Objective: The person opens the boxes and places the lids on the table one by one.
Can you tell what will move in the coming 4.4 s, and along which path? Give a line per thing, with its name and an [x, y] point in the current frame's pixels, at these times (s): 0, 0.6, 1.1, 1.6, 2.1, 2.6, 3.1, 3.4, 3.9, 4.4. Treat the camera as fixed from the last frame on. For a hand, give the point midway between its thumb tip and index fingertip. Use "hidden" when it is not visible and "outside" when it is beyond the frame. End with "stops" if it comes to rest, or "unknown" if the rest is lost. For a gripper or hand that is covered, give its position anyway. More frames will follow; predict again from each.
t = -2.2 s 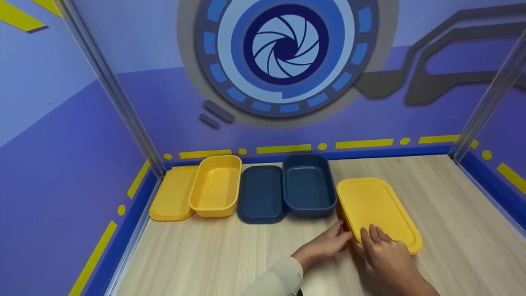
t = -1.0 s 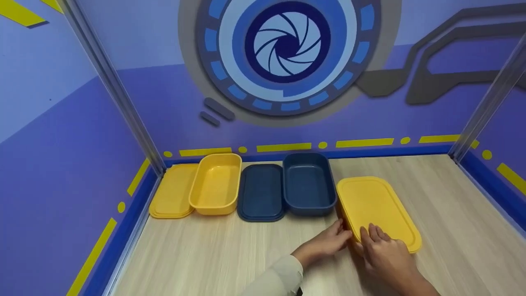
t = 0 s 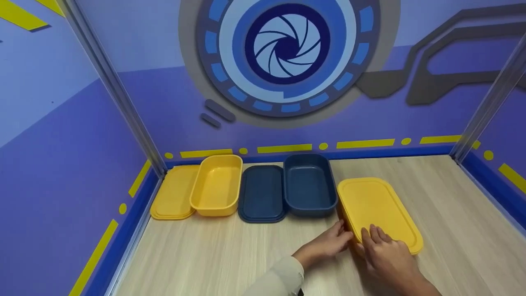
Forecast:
yellow plastic lid: [379, 214] [379, 214] [379, 213] [379, 210] [382, 205] [388, 201] [408, 190] [419, 193] [420, 195] [419, 200]
right hand: [362, 240] [362, 240] [364, 238] [367, 233] [378, 229] [397, 227] [432, 209] [449, 206] [452, 217] [450, 229]

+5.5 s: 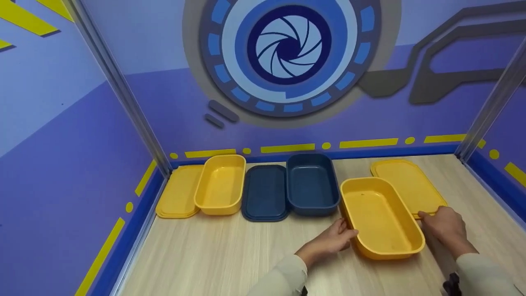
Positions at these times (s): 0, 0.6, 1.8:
yellow plastic box: [381, 218] [381, 217] [373, 202]
left hand: [356, 226] [356, 225] [323, 245]
right hand: [429, 218] [424, 212] [391, 235]

